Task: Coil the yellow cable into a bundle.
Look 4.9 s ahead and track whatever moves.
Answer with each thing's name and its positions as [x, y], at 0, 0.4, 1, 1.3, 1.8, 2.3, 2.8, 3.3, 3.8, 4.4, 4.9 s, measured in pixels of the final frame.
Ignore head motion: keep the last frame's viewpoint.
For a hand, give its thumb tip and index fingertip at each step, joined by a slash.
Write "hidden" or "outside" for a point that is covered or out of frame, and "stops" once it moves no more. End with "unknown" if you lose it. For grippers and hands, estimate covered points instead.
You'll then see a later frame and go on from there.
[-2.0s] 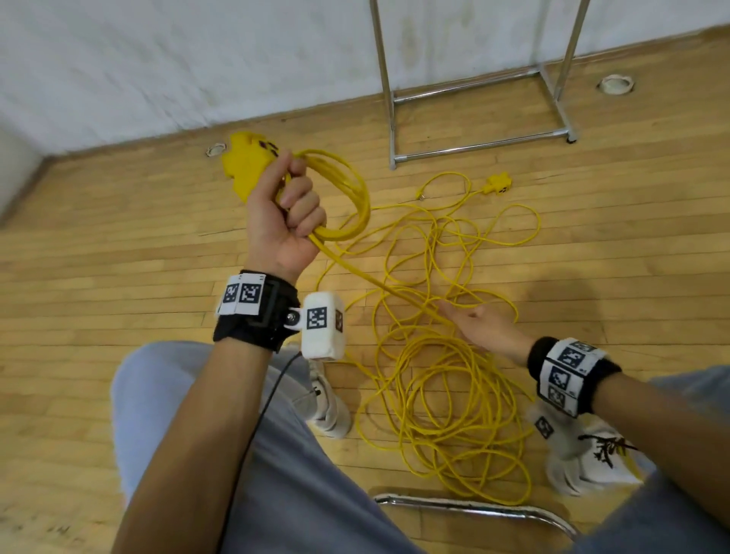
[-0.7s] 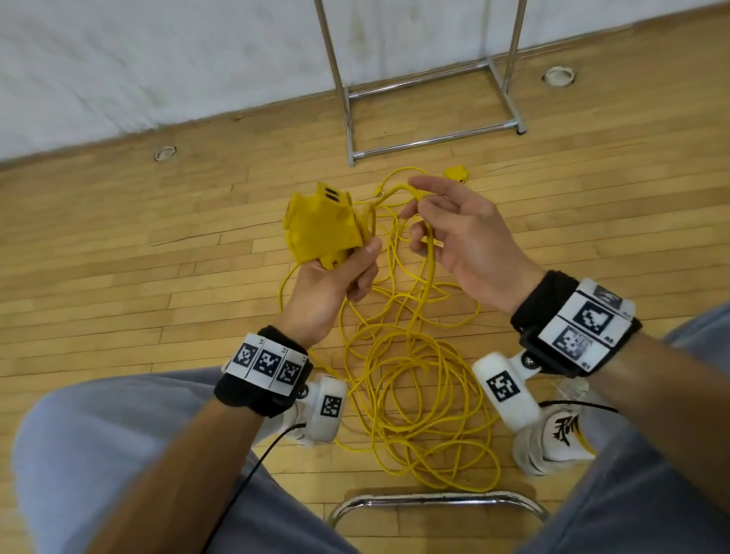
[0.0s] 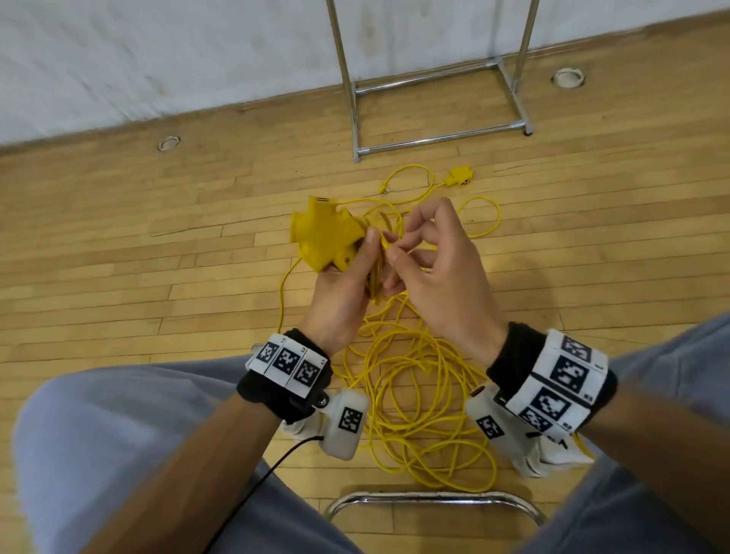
yellow extension cable with multi-socket head: [374, 257] [361, 251] [329, 251] [354, 259] [397, 253] [397, 255] [380, 257] [383, 256] [363, 261] [349, 259] [361, 236]
left hand: [374, 230]/[395, 246] [345, 207]/[360, 222] [285, 179]/[285, 195] [315, 193]/[315, 205] [396, 242]/[383, 256] [424, 287]/[407, 297] [405, 277]/[389, 289] [408, 272]/[404, 285] [395, 253]/[399, 261] [340, 196]/[346, 213] [323, 177]/[329, 185]
right hand: [393, 250]/[410, 235] [360, 317]/[383, 334] [407, 319]/[430, 336] [408, 306]/[424, 310] [437, 230]/[417, 234] [425, 245]/[430, 252] [428, 285]/[427, 269] [425, 261]/[413, 241] [393, 295]/[389, 239] [373, 308]/[357, 276] [381, 309]/[420, 346]

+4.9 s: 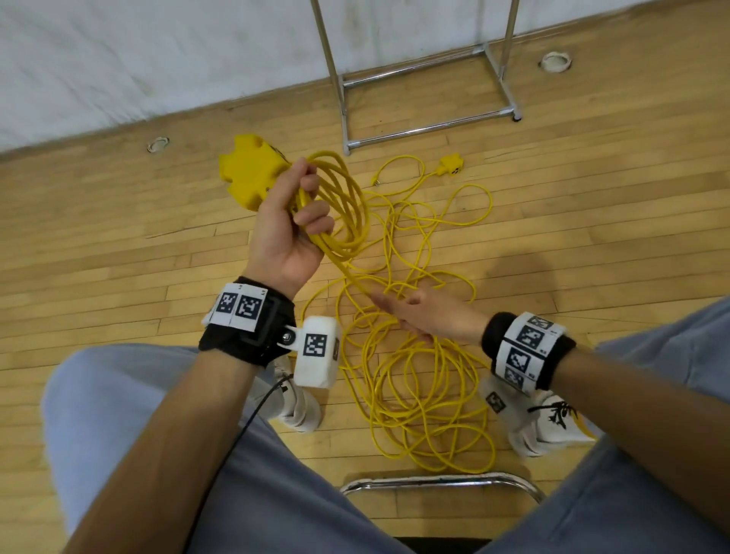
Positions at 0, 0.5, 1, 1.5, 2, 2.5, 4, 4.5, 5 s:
yellow extension cable with multi-socket head: [348, 223] [342, 226] [332, 232] [375, 232] [376, 240] [354, 234] [367, 234] [387, 244] [383, 238]
left hand: [307, 166]/[313, 173] [284, 178]/[293, 189] [298, 194]/[302, 203] [396, 244]/[386, 261] [395, 253]/[397, 265] [385, 240]/[377, 247] [331, 196]/[342, 203] [374, 234]/[383, 245] [399, 257]/[388, 280]
right hand: [372, 295]/[412, 330] [402, 257]/[424, 271] [431, 200]/[444, 215] [409, 209]/[393, 221] [402, 245]/[387, 237] [383, 284]/[374, 257] [432, 206]/[431, 220] [413, 212]/[416, 228] [419, 234]/[408, 223]

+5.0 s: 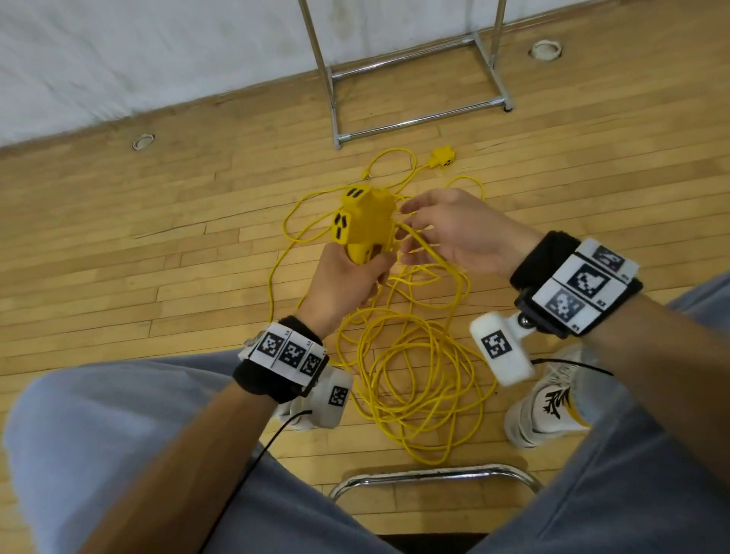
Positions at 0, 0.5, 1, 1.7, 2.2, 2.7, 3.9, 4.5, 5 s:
yellow extension cable with multi-socket head: [374, 234] [354, 229] [352, 246] [309, 205] [335, 220] [313, 226] [359, 253] [315, 234] [345, 249]
left hand: [390, 253]/[380, 277] [374, 231]/[376, 252] [342, 202]/[346, 209] [240, 143]/[255, 154] [306, 172]/[315, 191] [294, 182]/[296, 195] [370, 276]/[355, 290] [338, 226]/[348, 237] [333, 200]/[349, 211]
right hand: [411, 229]/[399, 218] [383, 245]/[386, 247] [364, 277]/[383, 320] [409, 292]/[424, 300] [423, 213]/[418, 243] [409, 234]/[422, 193] [403, 243]/[418, 261] [345, 226]/[357, 212] [356, 281]/[345, 310]

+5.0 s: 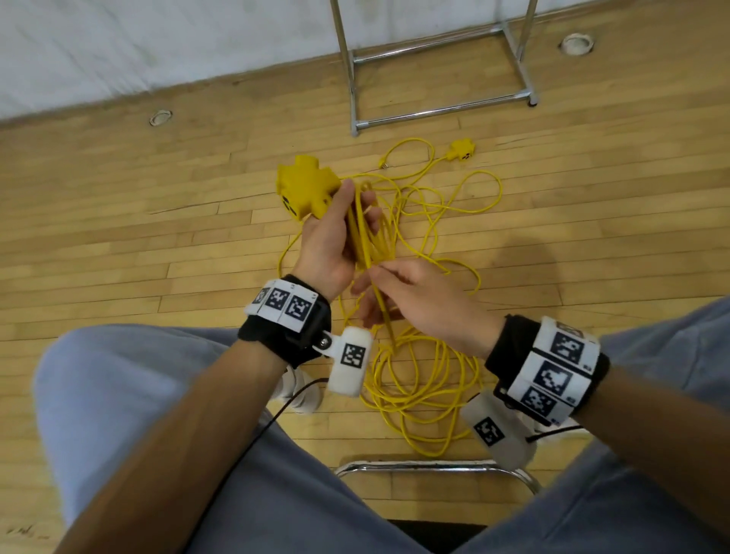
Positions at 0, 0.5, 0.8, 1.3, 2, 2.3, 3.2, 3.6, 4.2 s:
yellow extension cable with multi-socket head: [363, 234] [396, 203] [407, 226] [359, 224] [369, 213] [359, 212] [365, 219] [374, 194] [367, 256]
left hand: [353, 184]/[368, 196] [354, 160]/[349, 167] [379, 200]/[378, 210] [342, 197]/[325, 202] [396, 204]/[399, 226] [385, 201]/[389, 222] [347, 167]/[359, 176] [313, 138]/[322, 157] [378, 229]/[370, 238]
right hand: [372, 267]/[359, 295] [386, 283]/[415, 315] [399, 278]/[445, 295] [439, 228]/[453, 253] [406, 221]/[415, 201] [387, 248]/[389, 201] [388, 259]/[385, 260] [406, 288]/[440, 315] [412, 199]/[420, 197]

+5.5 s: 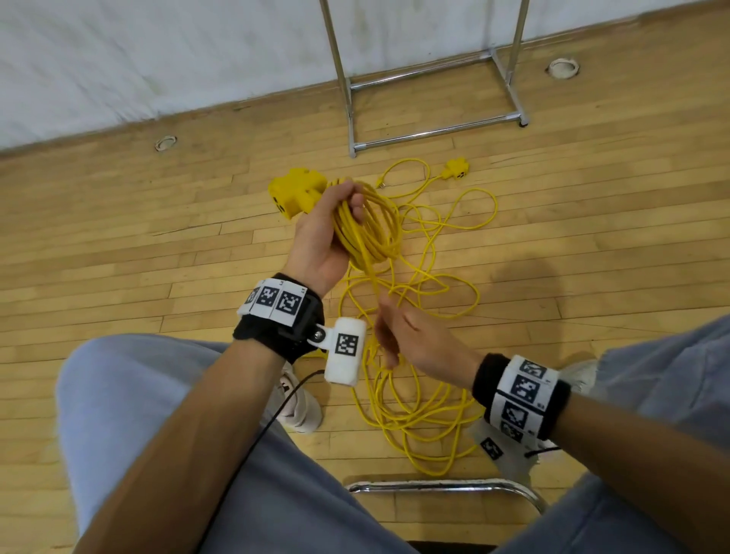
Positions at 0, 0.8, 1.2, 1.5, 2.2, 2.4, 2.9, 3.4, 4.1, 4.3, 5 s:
yellow extension cable with multi-socket head: [367, 234] [362, 262] [374, 286] [376, 247] [384, 269] [381, 265] [352, 233] [368, 303] [370, 272] [369, 277] [363, 264]
left hand: [356, 189]/[359, 191] [354, 243]/[344, 246] [393, 271]/[378, 272] [405, 271]/[393, 278] [395, 233]/[394, 258] [403, 232]/[384, 253] [322, 181]/[326, 189] [382, 283]/[361, 286] [362, 245]/[373, 261] [372, 241]/[379, 258] [334, 215]/[333, 242]
right hand: [377, 297]/[384, 343] [403, 266]/[443, 281] [418, 232]/[402, 250] [417, 244]/[409, 237] [399, 271]/[401, 257] [383, 286]/[388, 267] [374, 319]/[396, 350] [409, 284]/[425, 283] [382, 271]/[375, 254] [364, 315]/[369, 285] [412, 317]/[435, 328]

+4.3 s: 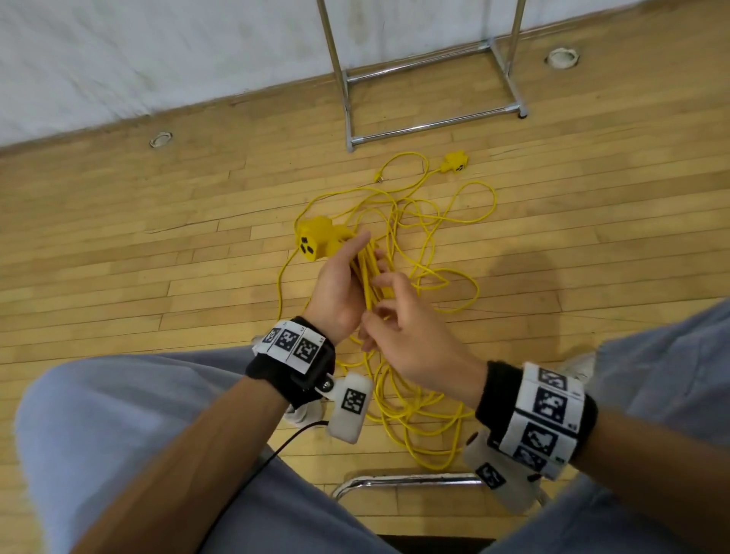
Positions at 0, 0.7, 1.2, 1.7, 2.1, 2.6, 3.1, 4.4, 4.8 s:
yellow extension cable with multi-socket head: [367, 272] [362, 260] [361, 300] [385, 275] [370, 242] [404, 269] [389, 252] [392, 181] [435, 278]
left hand: [370, 236]/[377, 253] [330, 210]/[331, 237] [379, 264]/[365, 289] [378, 223]/[378, 273] [389, 236]/[387, 277] [402, 247]/[412, 267] [396, 232]/[399, 254] [334, 137]/[338, 144] [436, 295]/[416, 286]
right hand: [363, 311]/[367, 280] [411, 312]/[435, 323] [380, 260]/[396, 267] [392, 227]/[395, 261] [382, 247]/[391, 273] [389, 267]/[412, 280] [389, 267]/[398, 255] [419, 266]/[457, 285] [468, 280]/[479, 267]

